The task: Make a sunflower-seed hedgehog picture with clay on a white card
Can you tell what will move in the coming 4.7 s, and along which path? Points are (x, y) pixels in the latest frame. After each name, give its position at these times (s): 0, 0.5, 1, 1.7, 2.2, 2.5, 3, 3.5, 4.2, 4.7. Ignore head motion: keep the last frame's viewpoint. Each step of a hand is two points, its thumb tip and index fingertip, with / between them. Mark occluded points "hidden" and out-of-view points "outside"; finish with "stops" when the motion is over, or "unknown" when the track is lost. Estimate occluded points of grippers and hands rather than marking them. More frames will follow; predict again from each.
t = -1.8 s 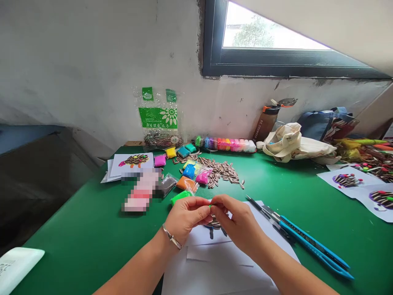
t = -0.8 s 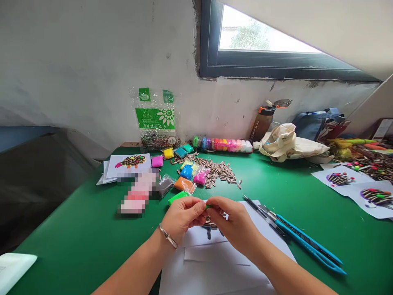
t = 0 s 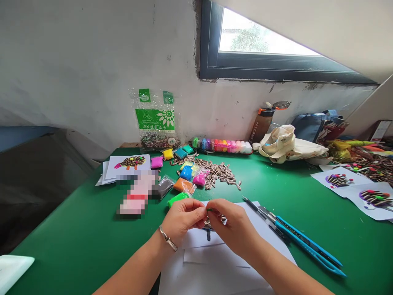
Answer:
small green clay ball: (206, 208) hidden hidden hidden (213, 200) hidden hidden hidden hidden hidden
left hand: (212, 208)/(207, 213) (212, 207)/(209, 217) (212, 208)/(209, 219) (211, 208)/(207, 217) (206, 202)/(204, 203) (207, 202)/(201, 211) (209, 203)/(204, 212) (203, 197)/(200, 208) (203, 198)/(201, 202) (202, 197)/(201, 197)
right hand: (213, 214)/(207, 218) (211, 212)/(208, 220) (210, 214)/(210, 224) (209, 214)/(207, 223) (213, 202)/(208, 200) (209, 206)/(213, 210) (208, 207)/(209, 217) (216, 196)/(219, 211) (217, 200)/(213, 200) (218, 197)/(213, 198)

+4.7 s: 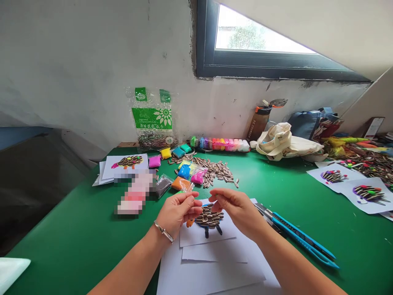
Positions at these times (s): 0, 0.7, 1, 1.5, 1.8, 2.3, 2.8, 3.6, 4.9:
left hand: (200, 195)/(199, 196) (201, 197)/(197, 206) (200, 194)/(199, 201) (200, 196)/(199, 202) (200, 197)/(199, 203) (200, 197)/(199, 203) (201, 198)/(199, 204) stops
right hand: (215, 195)/(210, 196) (212, 204)/(212, 212) (218, 213)/(214, 219) (215, 220)/(210, 224) (216, 219)/(209, 222) (215, 219)/(212, 223) (214, 218)/(209, 224) (213, 218)/(211, 225) (209, 220)/(205, 224)

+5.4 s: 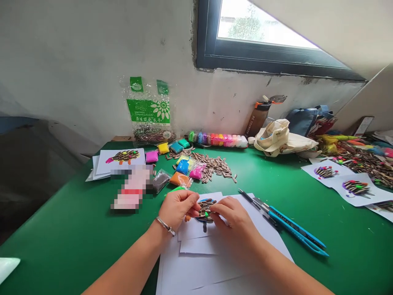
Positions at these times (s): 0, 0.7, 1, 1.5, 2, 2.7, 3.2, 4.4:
right hand: (216, 209)/(211, 212) (203, 199)/(198, 202) (211, 198)/(207, 200) (207, 203)/(202, 204) (206, 204)/(201, 204) (218, 194)/(213, 195) (220, 193)/(217, 199) (222, 200)/(218, 206)

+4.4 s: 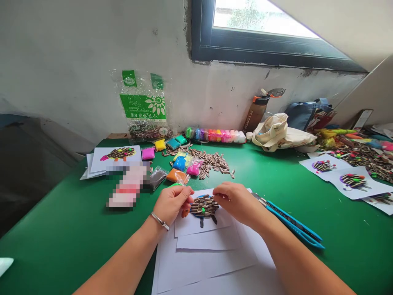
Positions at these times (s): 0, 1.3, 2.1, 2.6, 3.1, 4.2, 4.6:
clear bag of magenta clay: (193, 169) (193, 169) (193, 169) (190, 170) (188, 172) (191, 191) (189, 191)
right hand: (218, 196)/(215, 202) (219, 199)/(218, 207) (216, 182)/(213, 189) (198, 161)/(197, 164) (201, 166)/(200, 170) (208, 185)/(214, 192) (200, 190)/(206, 196)

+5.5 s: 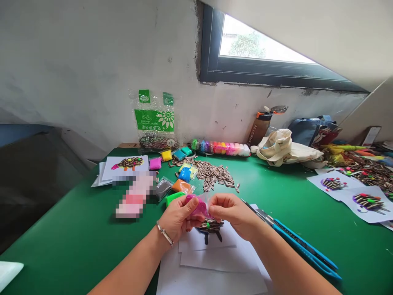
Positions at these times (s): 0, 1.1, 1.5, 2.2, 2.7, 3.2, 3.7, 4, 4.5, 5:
clear bag of magenta clay: (196, 206) (201, 214) (208, 202) (205, 206) (201, 213) stops
left hand: (200, 198)/(200, 201) (208, 219)/(211, 201) (211, 216)/(210, 205) (200, 209)/(202, 215) (209, 223)/(206, 192) (204, 217)/(205, 195) (204, 214)/(204, 192) (206, 214)/(206, 193) (204, 213)/(206, 194) (198, 214)/(206, 198)
right hand: (208, 210)/(213, 214) (206, 218)/(215, 219) (205, 214)/(212, 219) (210, 213)/(214, 222) (207, 215)/(210, 218) (216, 209)/(219, 214) (209, 208)/(210, 213) (207, 210)/(209, 217) (204, 213)/(199, 215) (205, 218)/(202, 222)

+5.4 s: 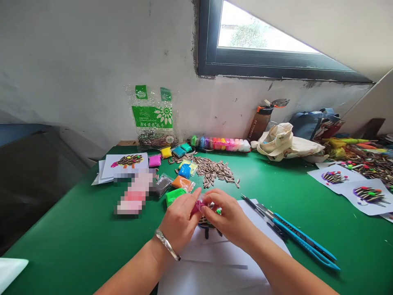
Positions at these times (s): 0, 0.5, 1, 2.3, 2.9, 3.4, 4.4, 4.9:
clear bag of magenta clay: (198, 206) (202, 207) (204, 207) (204, 203) (205, 206) (205, 205) (200, 203) (185, 188)
left hand: (200, 207)/(205, 189) (205, 208)/(208, 198) (203, 208)/(209, 194) (201, 206)/(206, 197) (204, 208)/(209, 199) (202, 208)/(207, 197) (202, 206)/(206, 198) (187, 191)/(185, 176)
right hand: (205, 207)/(205, 212) (205, 204)/(202, 210) (206, 204)/(206, 212) (209, 201)/(208, 199) (209, 200)/(210, 203) (208, 197)/(207, 200) (213, 203)/(201, 196) (225, 177)/(223, 187)

